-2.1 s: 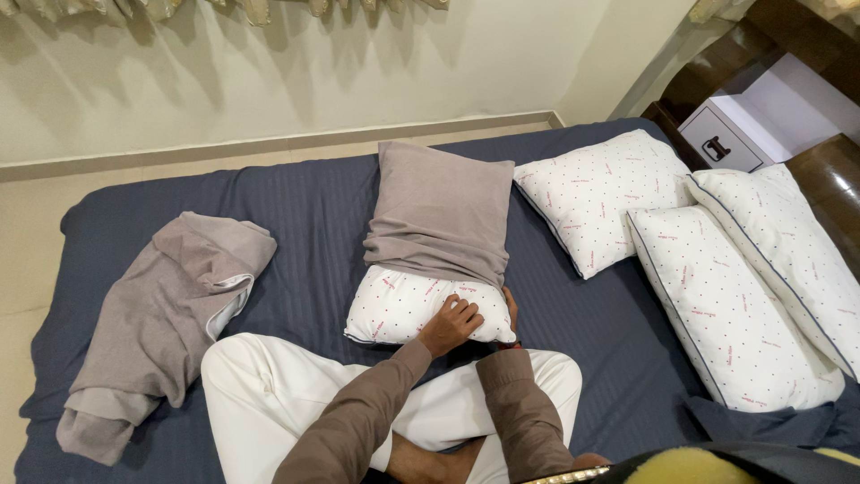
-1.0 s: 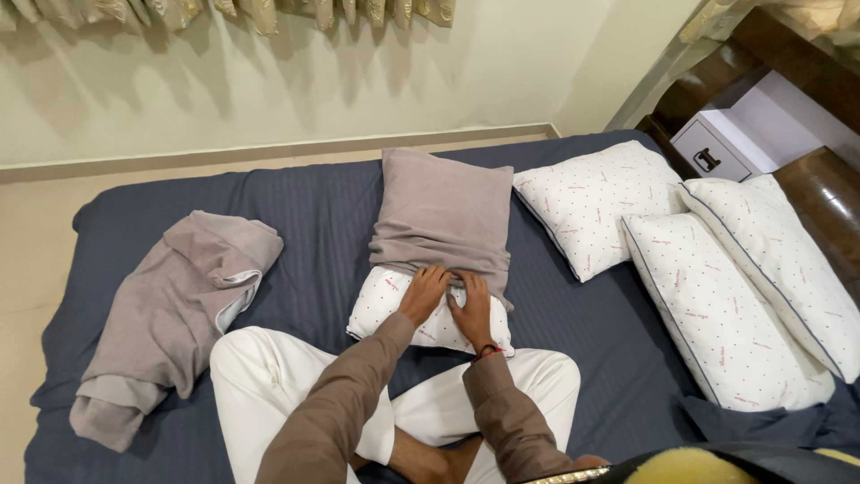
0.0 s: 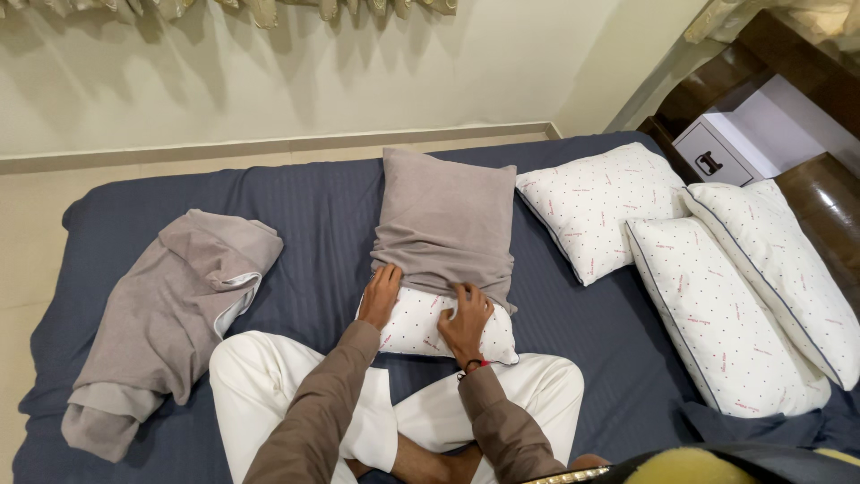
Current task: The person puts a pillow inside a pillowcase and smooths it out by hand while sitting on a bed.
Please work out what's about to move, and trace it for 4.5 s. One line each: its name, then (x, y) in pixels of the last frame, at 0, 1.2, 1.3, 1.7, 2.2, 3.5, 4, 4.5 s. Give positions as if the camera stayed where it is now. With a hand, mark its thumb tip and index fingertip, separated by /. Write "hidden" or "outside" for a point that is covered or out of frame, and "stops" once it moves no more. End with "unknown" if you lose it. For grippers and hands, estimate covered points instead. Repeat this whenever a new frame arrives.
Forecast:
grey-brown pillowcase: (446, 225) (443, 223) (443, 224) (440, 222) (438, 223) (450, 237) (453, 242) (442, 225)
white dotted pillow: (430, 327) (431, 326) (430, 326) (436, 326) (438, 328) (450, 337) (448, 342) (425, 319)
left hand: (394, 294)/(400, 272) (374, 275)/(382, 265) (377, 280)/(382, 267) (388, 285)/(390, 275) (378, 293)/(373, 286) (434, 312)/(429, 308) (412, 322)/(427, 307) (387, 281)/(372, 266)
right hand: (449, 310)/(454, 285) (388, 302)/(405, 266) (383, 291)/(409, 262) (376, 297)/(404, 259) (384, 300)/(406, 263) (510, 318)/(519, 297) (513, 326)/(510, 302) (497, 310)/(503, 301)

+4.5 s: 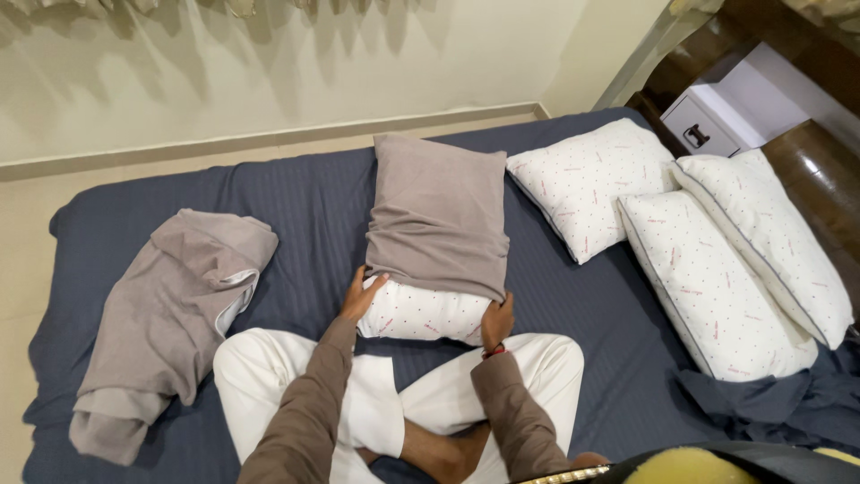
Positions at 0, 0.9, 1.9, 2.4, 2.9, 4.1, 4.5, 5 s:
white dotted pillow: (426, 312) (430, 309) (432, 329) (444, 323) (434, 302) (446, 314) stops
left hand: (386, 276)/(370, 263) (359, 281)/(362, 268) (389, 294)/(388, 282) (370, 295)/(371, 279) (381, 296)/(367, 265) (441, 293)/(445, 284) (444, 304)/(444, 290) (442, 302)/(447, 295)
right hand: (497, 299)/(502, 290) (502, 299)/(504, 279) (466, 340)/(472, 283) (406, 326)/(385, 294) (460, 302)/(456, 269) (496, 304)/(501, 290) (494, 309)/(503, 304) (509, 306)/(510, 284)

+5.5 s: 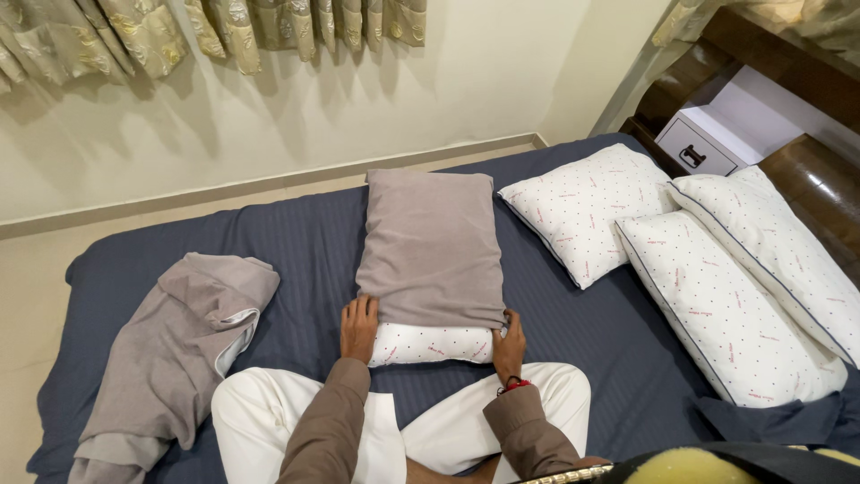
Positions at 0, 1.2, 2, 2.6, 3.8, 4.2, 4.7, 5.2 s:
grey-brown pillowcase: (431, 249) (429, 252) (424, 252) (423, 251) (423, 249) (431, 252) (425, 256) (421, 206)
white dotted pillow: (430, 344) (425, 343) (432, 345) (434, 348) (432, 349) (437, 353) (430, 356) (405, 318)
left hand: (371, 316)/(374, 299) (360, 323)/(366, 312) (369, 322)/(376, 304) (363, 321)/(358, 313) (426, 329)/(426, 322) (415, 342)/(424, 328) (375, 329)/(353, 309) (348, 299)/(340, 284)
right hand: (495, 325)/(507, 309) (489, 338)/(503, 315) (377, 345)/(363, 324) (379, 379)/(369, 341) (444, 328)/(440, 310) (502, 335)/(508, 317) (494, 335)/(500, 321) (464, 295)/(467, 279)

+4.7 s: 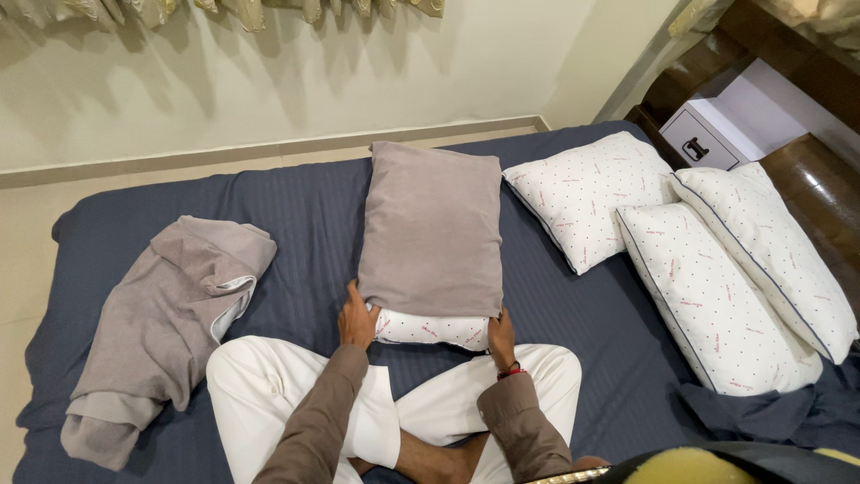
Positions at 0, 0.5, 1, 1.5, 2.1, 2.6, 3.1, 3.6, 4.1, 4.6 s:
grey-brown pillowcase: (431, 231) (430, 179) (417, 218) (421, 221) (419, 217) (421, 223) (422, 222) (421, 224) (423, 223) (408, 221)
white dotted pillow: (430, 329) (408, 291) (420, 310) (418, 314) (414, 307) (408, 312) (397, 312) (386, 310) (402, 312) (377, 310)
left hand: (378, 300)/(356, 279) (351, 269)/(344, 254) (366, 298)/(357, 285) (384, 340)/(386, 335) (470, 307)/(475, 305) (472, 322)/(473, 312) (444, 305)/(451, 289) (434, 308)/(435, 292) (365, 297)/(372, 278) (350, 290)/(338, 277)
right hand: (494, 313)/(501, 300) (467, 272)/(471, 257) (487, 284)/(484, 259) (485, 298)/(487, 271) (490, 299)/(492, 282) (488, 316)/(494, 296) (486, 317)/(488, 303) (483, 326)/(484, 313) (429, 324)/(436, 277) (378, 333)/(366, 293)

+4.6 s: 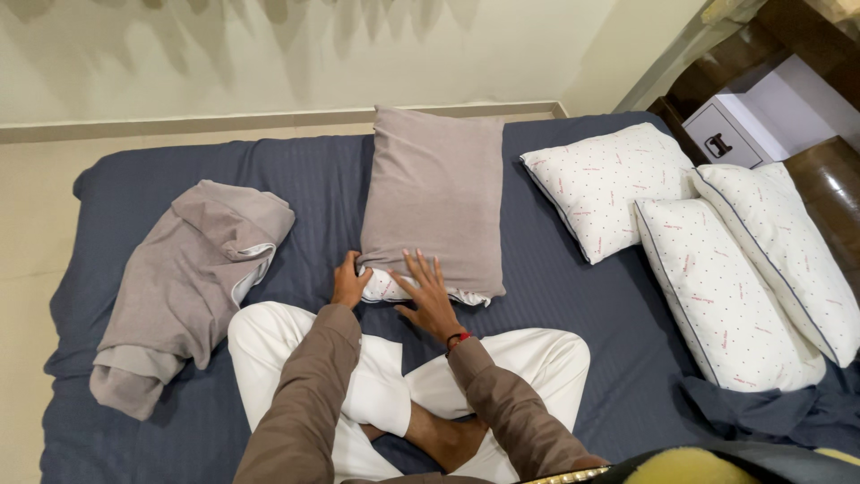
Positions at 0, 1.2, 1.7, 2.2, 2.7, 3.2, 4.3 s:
grey-brown pillowcase: (434, 202) (431, 201) (436, 204) (445, 196) (455, 193) (467, 189) (451, 204)
left hand: (370, 266)/(358, 252) (369, 275)/(365, 272) (384, 285)/(363, 260) (381, 257)/(372, 230) (401, 238)/(404, 212) (397, 256)/(399, 238) (373, 260)/(355, 244)
right hand: (397, 310)/(390, 269) (392, 280)/(393, 272) (427, 289)/(426, 276) (499, 288)/(504, 275) (488, 291)/(486, 278) (510, 287)/(514, 273) (517, 288)/(517, 277)

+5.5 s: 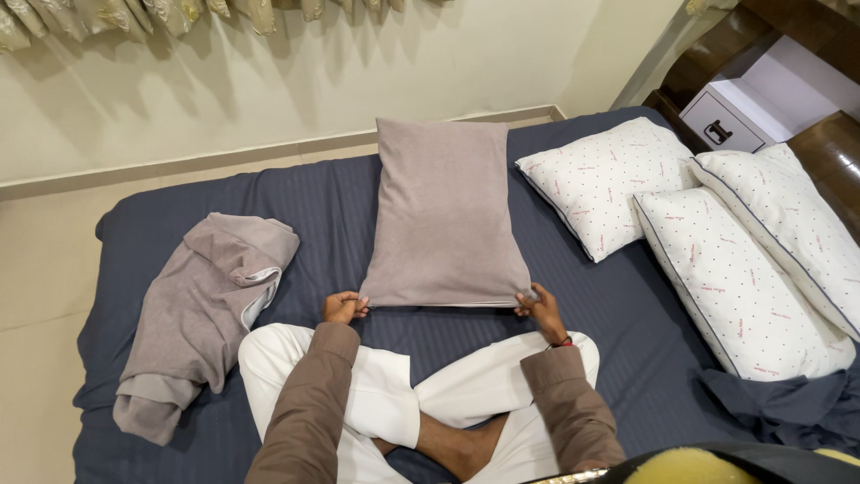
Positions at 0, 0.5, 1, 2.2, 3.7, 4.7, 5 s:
left hand: (368, 294)/(365, 293) (358, 297)/(356, 295) (347, 290)/(345, 288) (460, 331)/(461, 320) (500, 307)/(497, 307) (501, 306)/(496, 308) (494, 306)/(489, 306)
right hand: (515, 292)/(519, 281) (524, 294)/(520, 292) (522, 300)/(524, 302) (515, 302)/(516, 308) (506, 302)/(505, 300) stops

